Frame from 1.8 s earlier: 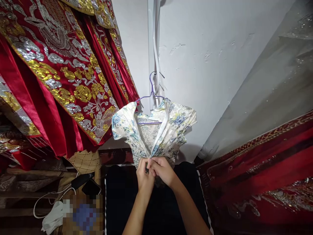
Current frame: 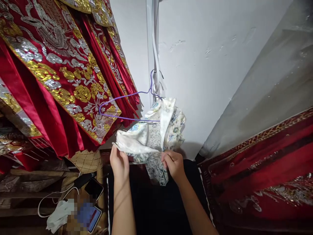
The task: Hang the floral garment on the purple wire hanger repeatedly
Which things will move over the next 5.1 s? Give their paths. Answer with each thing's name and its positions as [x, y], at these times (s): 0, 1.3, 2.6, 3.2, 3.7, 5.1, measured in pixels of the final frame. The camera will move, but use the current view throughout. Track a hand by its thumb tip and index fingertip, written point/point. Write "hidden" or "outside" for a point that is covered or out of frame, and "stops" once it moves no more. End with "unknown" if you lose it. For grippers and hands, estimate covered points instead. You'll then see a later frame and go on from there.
white floral garment: [155, 140] [152, 153] [163, 138] [160, 138] [160, 132] [170, 144]
purple wire hanger: [144, 102] [144, 102] [158, 99] [158, 100] [157, 99] [133, 107]
left hand: [120, 144]/[123, 142] [131, 148]/[130, 153] [136, 114]/[138, 110] [139, 113]/[140, 109] [121, 123]/[123, 128] [135, 106]/[135, 107]
right hand: [162, 154]/[163, 165] [172, 128]/[166, 126] [189, 110]/[194, 105] [186, 108]/[191, 98] [195, 105]/[197, 109] [175, 132]/[168, 134]

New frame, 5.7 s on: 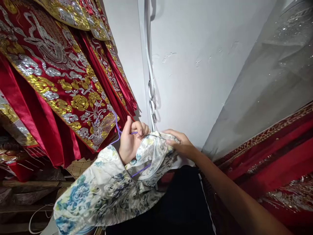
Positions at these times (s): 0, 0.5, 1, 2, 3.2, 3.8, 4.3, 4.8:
white floral garment: [120, 186] [159, 142] [151, 146] [157, 140] [151, 140] [159, 168] [156, 155] [157, 150]
purple wire hanger: [128, 144] [166, 95] [153, 112] stops
left hand: [129, 114]/[138, 135] [119, 134]/[132, 132] [147, 162]/[141, 152] [158, 165]/[159, 167] [113, 137]/[119, 137] [157, 152]/[159, 152] [142, 163]/[144, 160] [127, 138]/[126, 142]
right hand: [166, 138]/[162, 134] [204, 109]/[203, 111] [180, 149]/[180, 151] [158, 154]/[158, 163] [160, 152]/[160, 160] [157, 163]/[154, 154] [163, 121]/[161, 118] [179, 130]/[179, 128]

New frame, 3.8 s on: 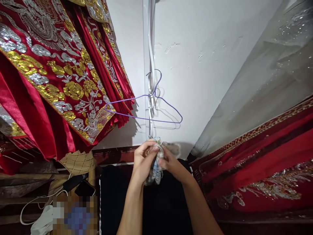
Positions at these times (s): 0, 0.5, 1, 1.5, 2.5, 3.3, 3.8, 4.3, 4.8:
white floral garment: [156, 162] [153, 150] [155, 144] [155, 143] [171, 136] [127, 185] [145, 134] [145, 134] [140, 136]
purple wire hanger: [149, 106] [149, 106] [149, 106] [164, 105] [163, 94] [136, 132] [150, 89] [150, 99] [150, 99]
left hand: [156, 146]/[157, 147] [139, 157]/[141, 155] [125, 132]/[124, 136] [130, 115]/[132, 116] [129, 104]/[131, 100] [141, 118]/[135, 140] [122, 135]/[132, 132] [140, 150]/[137, 144] [139, 156]/[130, 148]
right hand: [155, 157]/[152, 148] [161, 116]/[160, 113] [177, 125]/[177, 123] [175, 131]/[174, 128] unknown

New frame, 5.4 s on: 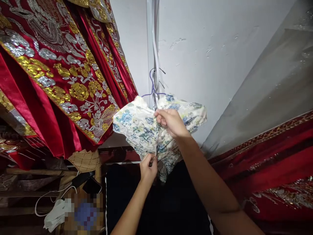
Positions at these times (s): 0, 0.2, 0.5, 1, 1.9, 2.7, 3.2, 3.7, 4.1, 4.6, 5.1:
white floral garment: [154, 131] [153, 131] [158, 138] [151, 134] [160, 161] [167, 143] [156, 147] [153, 141] [158, 146] [170, 131] [170, 125]
purple wire hanger: [155, 98] [155, 98] [155, 98] [155, 98] [155, 98] [155, 98] [155, 98] [155, 98] [159, 103] [155, 96] [157, 78]
left hand: [156, 158]/[157, 162] [168, 158]/[167, 158] [158, 107]/[160, 105] [110, 134]/[119, 135] [158, 131]/[159, 131] [151, 139]/[143, 146] [131, 137]/[126, 143] [128, 124]/[127, 128] [133, 111]/[134, 107] [131, 103]/[132, 105] [148, 72]/[145, 83]
right hand: [156, 110]/[155, 116] [161, 103]/[160, 108] [160, 108]/[158, 114] [159, 144]/[159, 152] [158, 143]/[154, 139] [180, 102]/[176, 106] [173, 115]/[182, 121] [174, 117]/[184, 123] [179, 126]/[184, 104] [199, 103]/[197, 106] [186, 76]/[169, 87]

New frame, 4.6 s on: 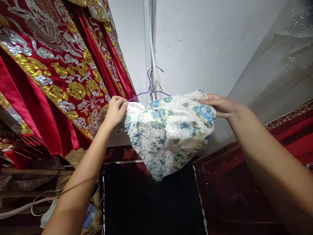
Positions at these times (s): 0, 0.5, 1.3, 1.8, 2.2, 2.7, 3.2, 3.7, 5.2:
white floral garment: [166, 131] [165, 124] [118, 174] [156, 134] [154, 137] [149, 132] [156, 134] [158, 132] [157, 130]
purple wire hanger: [152, 97] [154, 80] [137, 124] [159, 94] [157, 104] stops
left hand: [128, 103]/[130, 105] [145, 73]/[142, 83] [132, 81]/[151, 102] [125, 121]/[129, 116] [139, 140]/[137, 138] [141, 152]/[133, 146] [154, 156]/[155, 157] [158, 160]/[159, 156] [129, 99]/[130, 99]
right hand: [194, 103]/[192, 107] [180, 78]/[164, 88] [152, 138]/[153, 106] [173, 113]/[178, 86] [170, 131]/[168, 132] [155, 147]/[155, 158] [173, 123]/[173, 129] [156, 147]/[161, 155] [159, 125]/[158, 133]

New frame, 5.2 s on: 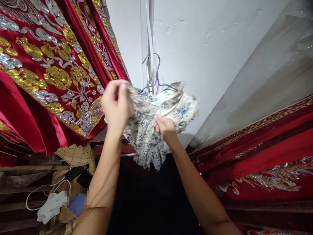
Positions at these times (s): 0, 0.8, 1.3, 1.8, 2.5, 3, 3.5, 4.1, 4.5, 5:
white floral garment: [154, 124] [158, 155] [155, 139] [153, 131] [157, 137] [166, 135] [183, 144] [133, 171] [143, 126] [153, 125]
purple wire hanger: [156, 88] [156, 88] [156, 88] [156, 88] [160, 95] [155, 92] [164, 85] [136, 121] [146, 76] [143, 81]
left hand: [123, 88]/[124, 88] [159, 134]/[162, 135] [143, 145]/[134, 149] [121, 117]/[115, 124] [127, 101]/[134, 94] [126, 98]/[128, 97] [172, 60]/[162, 76] [143, 79]/[143, 106] [96, 67]/[112, 69] [116, 89]/[119, 89]
right hand: [157, 119]/[156, 127] [158, 142]/[152, 141] [159, 106]/[160, 109] [175, 113]/[175, 115] [187, 120]/[201, 97] unknown

